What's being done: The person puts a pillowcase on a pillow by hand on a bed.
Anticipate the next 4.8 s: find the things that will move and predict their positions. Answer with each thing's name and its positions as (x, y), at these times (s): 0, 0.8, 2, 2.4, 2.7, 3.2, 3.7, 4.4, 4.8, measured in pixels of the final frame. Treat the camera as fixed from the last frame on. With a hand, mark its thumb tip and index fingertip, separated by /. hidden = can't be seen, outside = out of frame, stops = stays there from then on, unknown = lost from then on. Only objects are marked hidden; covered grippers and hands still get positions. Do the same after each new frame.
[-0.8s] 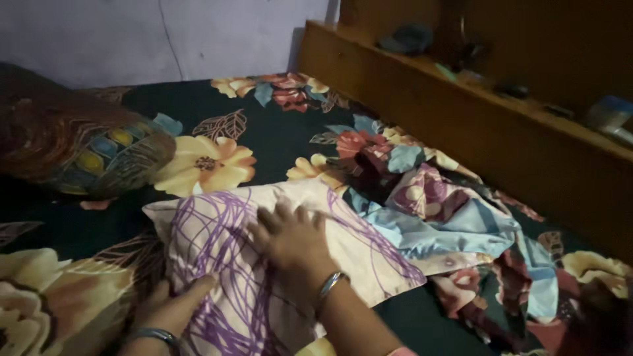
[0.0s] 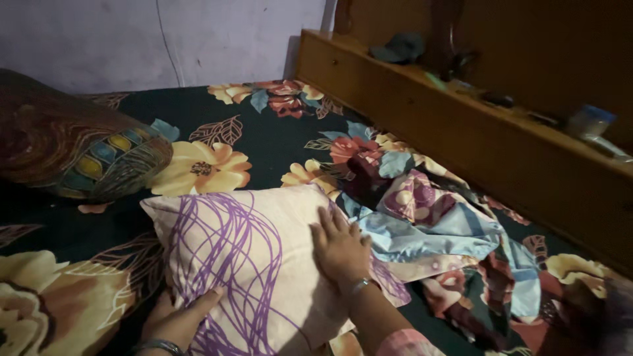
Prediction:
pale pink pillow with purple swirls: (267, 267) (251, 281) (238, 285) (237, 287) (232, 298) (235, 288) (349, 232) outside outside
left hand: (219, 291)/(182, 288) (184, 288)/(154, 256) (183, 248)/(161, 222) (168, 302)/(118, 284) (139, 320)/(102, 296) (121, 308)/(81, 303) (223, 228)/(182, 207) (533, 253)/(470, 203) outside
right hand: (315, 228)/(324, 209) (213, 338)/(219, 279) (294, 235)/(301, 218) (318, 278)/(329, 265) (323, 276)/(304, 279) (334, 293)/(315, 279) (491, 280)/(458, 242) outside outside

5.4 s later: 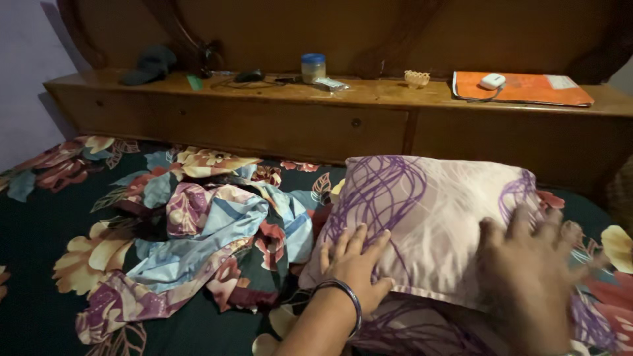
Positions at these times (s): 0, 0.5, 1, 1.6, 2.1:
pale pink pillow with purple swirls: (440, 232) (451, 236) (469, 255) (463, 257) (538, 238)
pale pink pillow with purple swirls: (440, 329) (440, 329) (440, 329) outside (546, 341)
left hand: (390, 284)/(385, 233) (358, 243)/(330, 235) (341, 239)/(338, 250) (335, 243)/(356, 258) (413, 237)/(382, 231)
right hand: (486, 217)/(518, 197) (433, 218)/(464, 202) (575, 252)/(591, 262) outside unknown

